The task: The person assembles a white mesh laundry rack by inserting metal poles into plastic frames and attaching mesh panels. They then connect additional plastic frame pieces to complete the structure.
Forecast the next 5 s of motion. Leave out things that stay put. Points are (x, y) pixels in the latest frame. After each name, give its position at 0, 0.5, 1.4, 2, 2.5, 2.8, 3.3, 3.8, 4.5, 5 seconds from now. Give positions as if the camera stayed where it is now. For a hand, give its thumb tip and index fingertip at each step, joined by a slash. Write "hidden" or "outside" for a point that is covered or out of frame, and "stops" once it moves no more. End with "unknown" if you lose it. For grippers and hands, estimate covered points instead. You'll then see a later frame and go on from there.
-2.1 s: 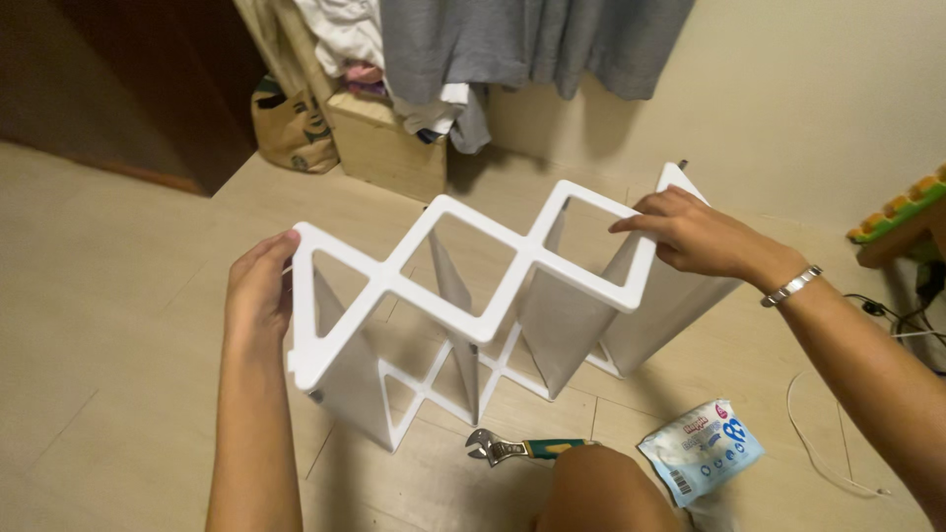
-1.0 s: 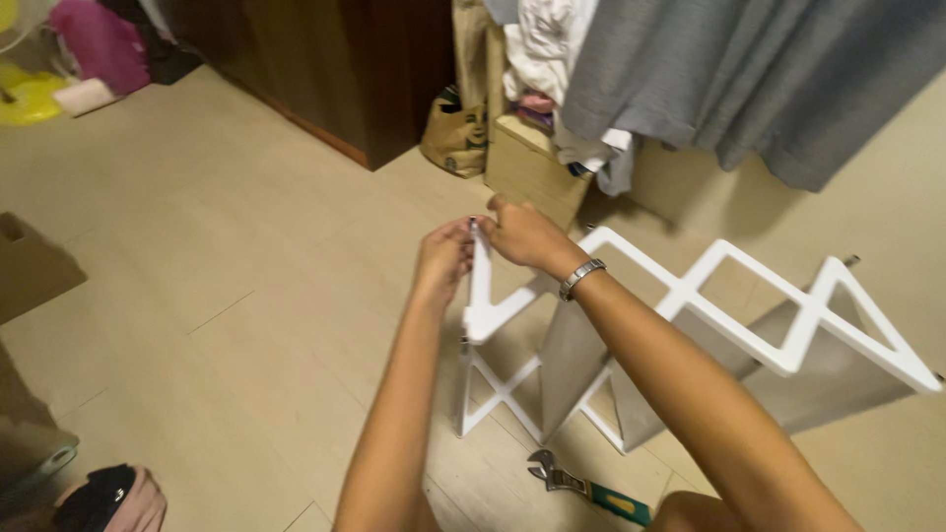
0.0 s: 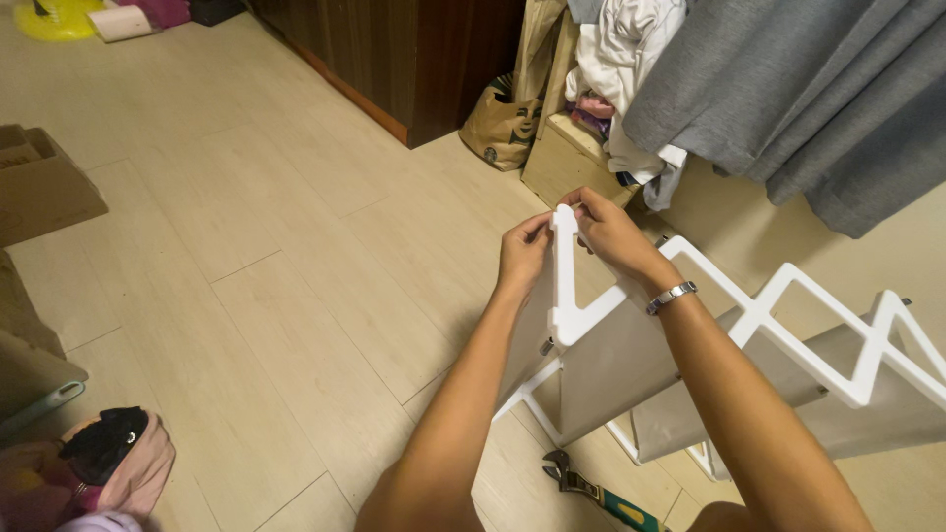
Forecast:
left hand: (552, 225)/(559, 215) (547, 224)/(552, 210) (551, 231)/(555, 213) (551, 213)/(569, 222) (556, 211)/(554, 227) (564, 213)/(556, 217) (542, 207)/(549, 206) (533, 335)/(540, 320) (538, 333)/(554, 334) (527, 326)/(543, 325)
right hand: (574, 209)/(561, 212) (571, 215)/(563, 220) (559, 205)/(556, 212) (558, 207)/(568, 217) (563, 210)/(566, 220) (563, 217)/(561, 230) (576, 257)/(586, 233) (583, 345)/(574, 315) (575, 341)/(558, 319) (580, 339)/(561, 317)

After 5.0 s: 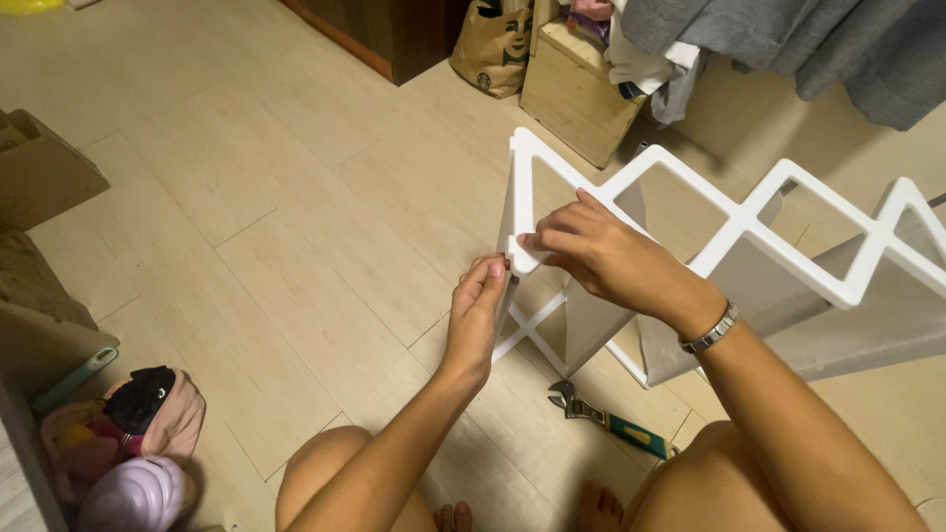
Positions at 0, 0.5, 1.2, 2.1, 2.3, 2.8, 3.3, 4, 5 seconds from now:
left hand: (497, 260)/(518, 258) (510, 259)/(527, 269) (521, 260)/(527, 284) (510, 263)/(527, 277) (508, 260)/(529, 273) (516, 261)/(523, 286) (518, 257)/(521, 280) (519, 254)/(519, 275) (634, 130)/(604, 146)
right hand: (548, 269)/(526, 247) (545, 273)/(529, 252) (546, 274)/(527, 251) (531, 283)/(522, 253) (528, 281)/(517, 253) (523, 287)/(522, 257) (519, 280)/(520, 248) (529, 295)/(529, 253) (670, 165)/(673, 147)

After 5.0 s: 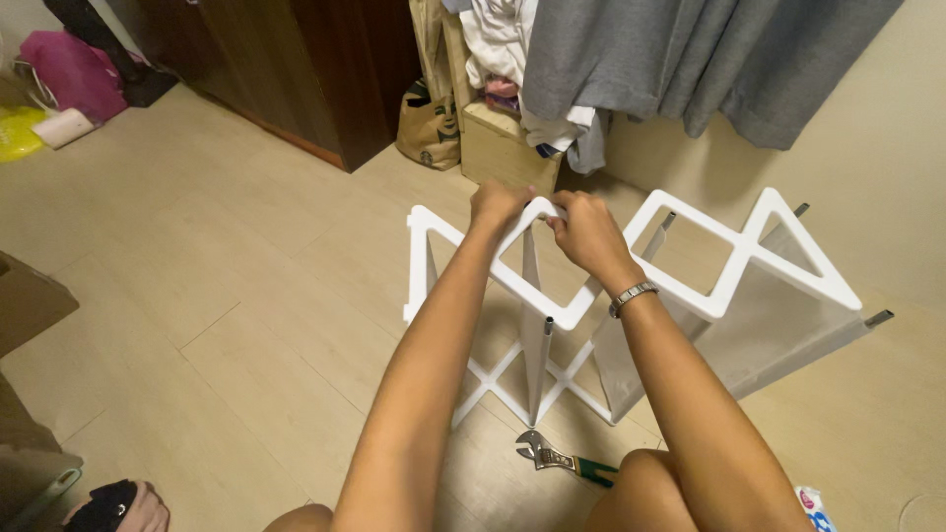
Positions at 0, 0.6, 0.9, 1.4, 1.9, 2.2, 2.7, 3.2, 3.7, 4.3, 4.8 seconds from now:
left hand: (533, 189)/(513, 206) (543, 184)/(538, 203) (542, 189)/(545, 211) (539, 196)/(546, 213) (540, 194)/(545, 214) (542, 194)/(545, 215) (542, 192)/(547, 213) (540, 190)/(545, 208) (537, 202)/(541, 216) (541, 202)/(550, 217) (540, 200)/(552, 216)
right hand: (551, 219)/(552, 203) (548, 218)/(549, 201) (547, 219)/(548, 202) (547, 220)/(549, 208) (550, 217)/(550, 206) (549, 215)/(553, 205) (552, 215)/(554, 203) (552, 214)/(552, 205) (560, 226)/(555, 221) (557, 224)/(558, 223) (554, 220)/(548, 212)

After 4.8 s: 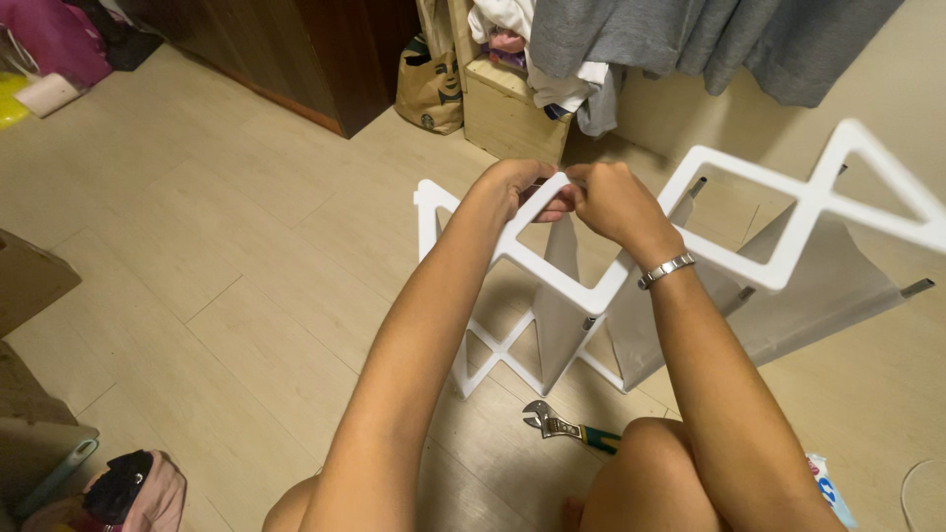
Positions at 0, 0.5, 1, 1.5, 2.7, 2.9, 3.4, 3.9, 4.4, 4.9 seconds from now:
left hand: (554, 166)/(567, 183) (558, 164)/(567, 182) (557, 164)/(568, 183) (555, 175)/(571, 188) (568, 198)/(557, 180) (562, 192)/(562, 179) (558, 190)/(562, 187) stops
right hand: (572, 189)/(565, 180) (576, 189)/(575, 191) (573, 193)/(573, 179) (573, 191)/(568, 177) (567, 192)/(561, 166) (566, 190)/(562, 167) (571, 188)/(559, 165) stops

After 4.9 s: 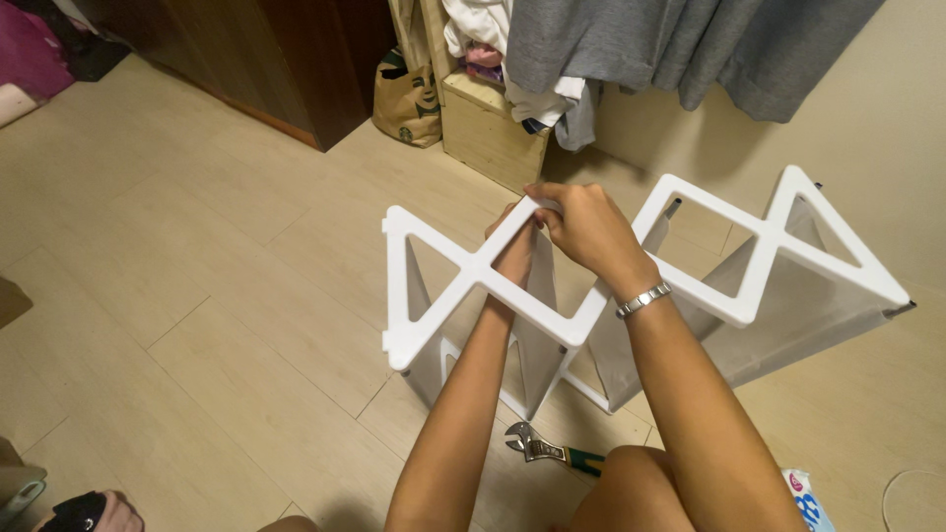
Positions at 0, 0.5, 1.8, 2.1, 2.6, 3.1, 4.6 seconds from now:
left hand: (531, 210)/(540, 219) (528, 209)/(538, 217) (531, 208)/(537, 196) (532, 210)/(534, 195) (561, 346)/(553, 323) (582, 344)/(574, 330) (573, 329)/(563, 319)
right hand: (537, 214)/(529, 190) (536, 214)/(526, 189) (541, 215)/(528, 198) (540, 218)/(527, 193) (553, 251)/(550, 221) (574, 321)/(561, 310) (501, 248)/(506, 247)

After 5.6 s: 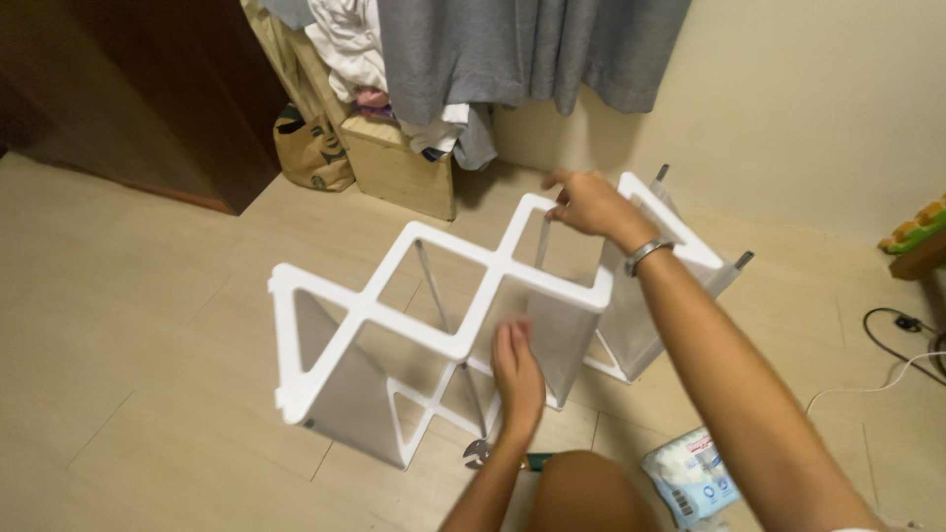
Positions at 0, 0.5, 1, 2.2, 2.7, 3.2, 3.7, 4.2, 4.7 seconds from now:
left hand: (517, 335)/(528, 331) (542, 219)/(543, 212) (534, 209)/(533, 192) (530, 210)/(534, 199) (544, 207)/(533, 187) (531, 200)/(538, 207) (531, 202)/(534, 204) (542, 197)/(538, 204) (553, 214)/(513, 199)
right hand: (550, 213)/(550, 186) (549, 213)/(535, 190) (557, 212)/(536, 187) (558, 217)/(541, 196) (557, 215)/(538, 196) (554, 210)/(540, 196) (546, 202)/(538, 190) (527, 159)/(527, 158) (453, 177)/(454, 165)

